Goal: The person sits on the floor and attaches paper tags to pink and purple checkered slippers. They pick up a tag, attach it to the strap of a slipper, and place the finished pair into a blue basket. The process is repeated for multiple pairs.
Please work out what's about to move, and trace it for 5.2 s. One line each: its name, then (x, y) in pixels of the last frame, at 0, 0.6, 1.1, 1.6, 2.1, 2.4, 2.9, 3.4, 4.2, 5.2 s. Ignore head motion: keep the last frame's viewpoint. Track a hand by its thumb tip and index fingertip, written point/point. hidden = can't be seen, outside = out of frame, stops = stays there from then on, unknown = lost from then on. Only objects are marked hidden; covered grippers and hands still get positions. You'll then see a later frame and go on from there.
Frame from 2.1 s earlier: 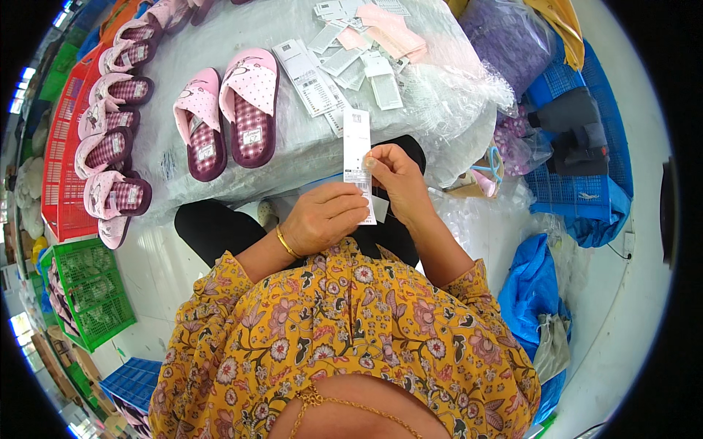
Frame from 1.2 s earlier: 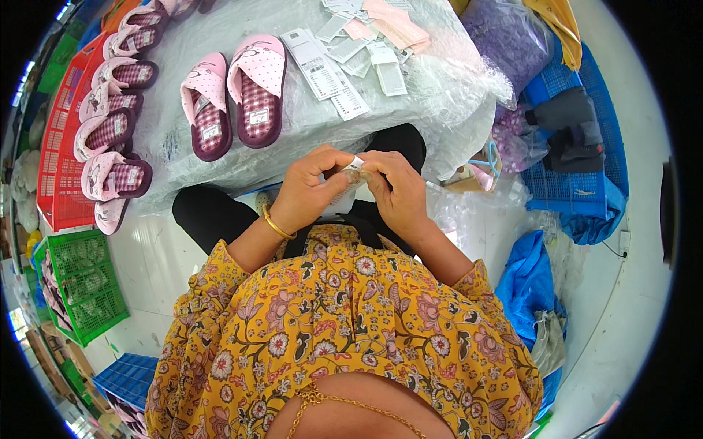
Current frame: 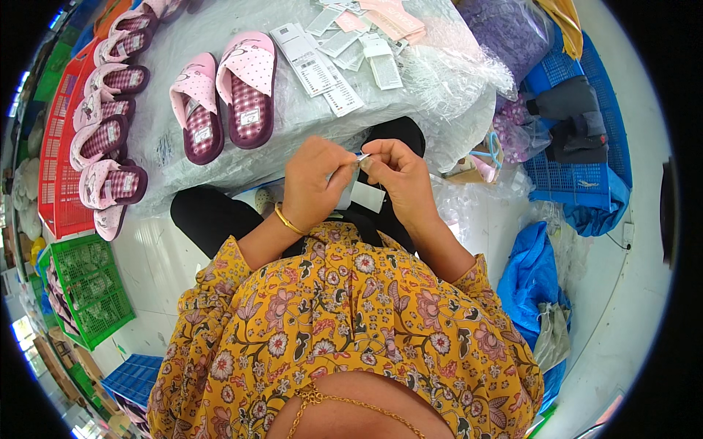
bunch of paper tags with long white label: (354, 181) (355, 178) (346, 189) (348, 174) (358, 148) (364, 147) (378, 117) (375, 136) (381, 138) (361, 142)
small white care label: (323, 21) (323, 21) (323, 21) (323, 21) (323, 21) (319, 20) (366, 89) (370, 97) (366, 124) hidden
left hand: (349, 162)/(349, 157) (353, 169)/(353, 166) (350, 170)/(349, 172) (350, 147)/(345, 142) (328, 29)/(310, 23) (324, 18)/(310, 20) (355, 95)/(358, 86) (355, 108)/(358, 98) (362, 123)/(364, 116) (343, 43)/(339, 41)
right hand: (366, 162)/(367, 152) (360, 168)/(361, 160) (356, 180)/(358, 172) (359, 158)/(360, 149) (369, 152)/(369, 147) (374, 147)/(376, 142) (386, 98)/(393, 77) (383, 109)/(384, 92) (383, 122)/(385, 114) (370, 149)/(369, 143)

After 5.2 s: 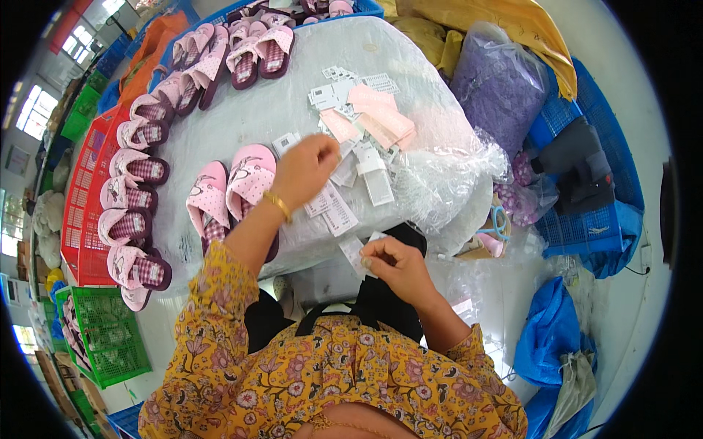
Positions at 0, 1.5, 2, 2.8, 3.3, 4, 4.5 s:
bunch of paper tags with long white label: (357, 255) (381, 250) (383, 256) (358, 261) (304, 293) (236, 323) (280, 275)
pink and purple checkered slipper: (210, 206) (210, 206) (210, 206) (210, 206) (210, 206) (225, 217) (243, 223)
small white card tag: hidden (341, 83) (375, 228) (357, 253) (303, 297) hidden hidden
left hand: (336, 158)/(333, 154) (339, 80)/(340, 86) (369, 214)/(375, 222) (352, 250)/(349, 246) (277, 257)/(277, 245) (239, 202)/(244, 198) (254, 201)/(259, 196)
right hand: (365, 261)/(365, 255) (386, 254)/(384, 248) (386, 235)/(387, 227) (371, 258)/(371, 246) (315, 292)/(316, 288) (255, 294)/(258, 289) (272, 216)/(278, 200)

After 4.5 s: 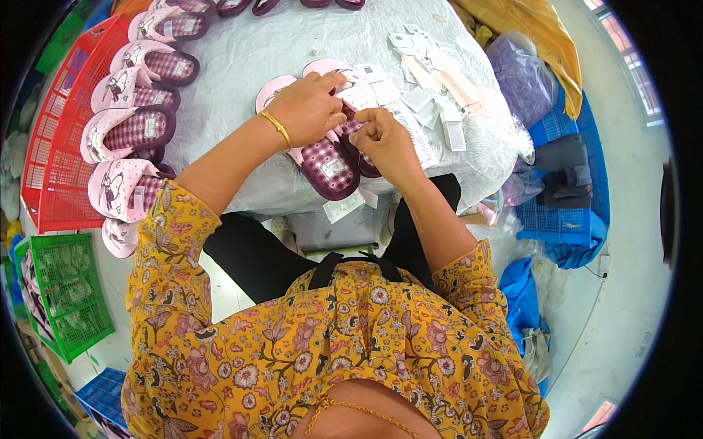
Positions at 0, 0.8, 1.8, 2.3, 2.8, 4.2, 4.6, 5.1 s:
bunch of paper tags with long white label: (347, 204) (346, 202) (350, 208) (351, 208) (352, 208) (347, 204) (389, 184) (368, 163)
left hand: (335, 117)/(335, 114) (331, 119)/(340, 117) (308, 140)/(321, 129) (312, 136)/(329, 121) (315, 135)/(327, 124) (312, 116)/(309, 112) (317, 123)/(318, 120) (341, 130)/(343, 129)
right hand: (353, 138)/(359, 123) (346, 132)/(357, 121) (344, 141)/(344, 123) (344, 144)/(344, 126) (343, 139)/(345, 122) (366, 196)/(363, 192) (395, 161)/(396, 155) (361, 138)/(364, 131)

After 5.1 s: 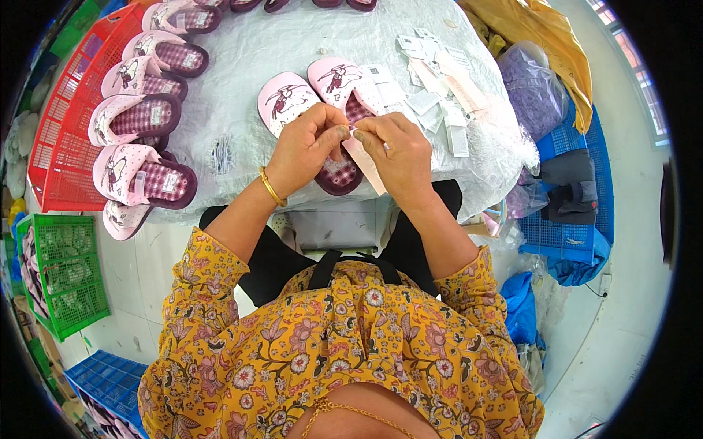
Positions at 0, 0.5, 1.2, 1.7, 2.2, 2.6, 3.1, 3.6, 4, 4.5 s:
bunch of paper tags with long white label: (367, 162) (366, 164) (367, 169) (370, 171) (362, 168) (364, 165) (355, 167) (356, 165) (342, 176) (397, 141)
pink and purple checkered slipper: (308, 130) (308, 130) (308, 130) (308, 130) (308, 130) (308, 130) (308, 130) (308, 130) (305, 125) (341, 87)
pink and purple checkered slipper: (349, 99) (349, 99) (349, 99) (349, 99) (349, 99) (349, 99) (349, 99) (349, 99) (353, 100) (374, 74)
left hand: (341, 129)/(344, 127) (343, 135)/(348, 121) (341, 146)/(349, 131) (344, 142)/(353, 130) (332, 148)/(336, 136) (340, 180)/(337, 162) (338, 195)/(329, 173) (327, 183)/(322, 169) (273, 145)/(270, 147) (270, 149)/(266, 149)
right hand: (361, 137)/(365, 131) (358, 139)/(362, 131) (355, 152)/(355, 146) (352, 147)/(356, 142) (395, 147)/(398, 141) (389, 175)/(401, 152) (380, 187)/(392, 162) (403, 167)/(417, 148) (330, 131)/(335, 97) (373, 78)/(375, 65)

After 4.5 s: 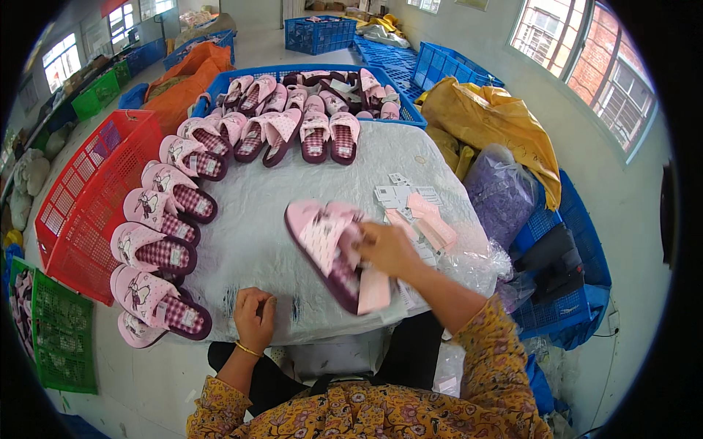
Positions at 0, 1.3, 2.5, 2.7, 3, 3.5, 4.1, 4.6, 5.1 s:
pink and purple checkered slipper: (315, 137) (335, 148) hidden hidden hidden hidden hidden hidden hidden
pink and purple checkered slipper: (344, 137) (362, 132) (329, 307) (332, 308) (336, 308) (339, 309) stops
left hand: (271, 299)/(267, 298) (275, 310)/(269, 308) (323, 327)/(312, 304) (323, 328)/(317, 308) (325, 326)/(323, 306) stops
right hand: (352, 240)/(353, 226) (349, 136)/(357, 136) unknown

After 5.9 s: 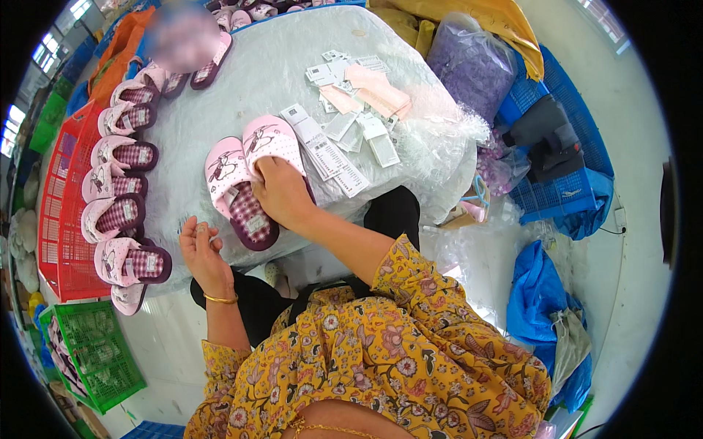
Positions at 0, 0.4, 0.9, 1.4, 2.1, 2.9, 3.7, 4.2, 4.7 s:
pink Peanuts paper tag: (368, 83) (368, 83) (365, 78) (321, 226) (440, 155) (426, 200) (415, 180) (424, 171) (423, 176)
thin plastic tag string: hidden hidden hidden hidden (433, 186) (435, 212) (441, 208) (424, 212) (420, 221)
left hand: (201, 227)/(195, 219) (204, 228)/(198, 220) (210, 220)/(203, 209) (316, 197)/(331, 194) (435, 138)/(433, 144) (424, 181)/(420, 187) (408, 159)/(414, 162) (403, 160)/(400, 168) (402, 167)/(401, 174)
right hand: (256, 180)/(263, 171) (329, 116)/(336, 105) (350, 98)/(351, 100) (346, 225)/(341, 220) (429, 194)/(434, 196) (441, 221)/(444, 219) (455, 201)/(447, 197) (430, 208)/(431, 193) (429, 204)/(425, 196)

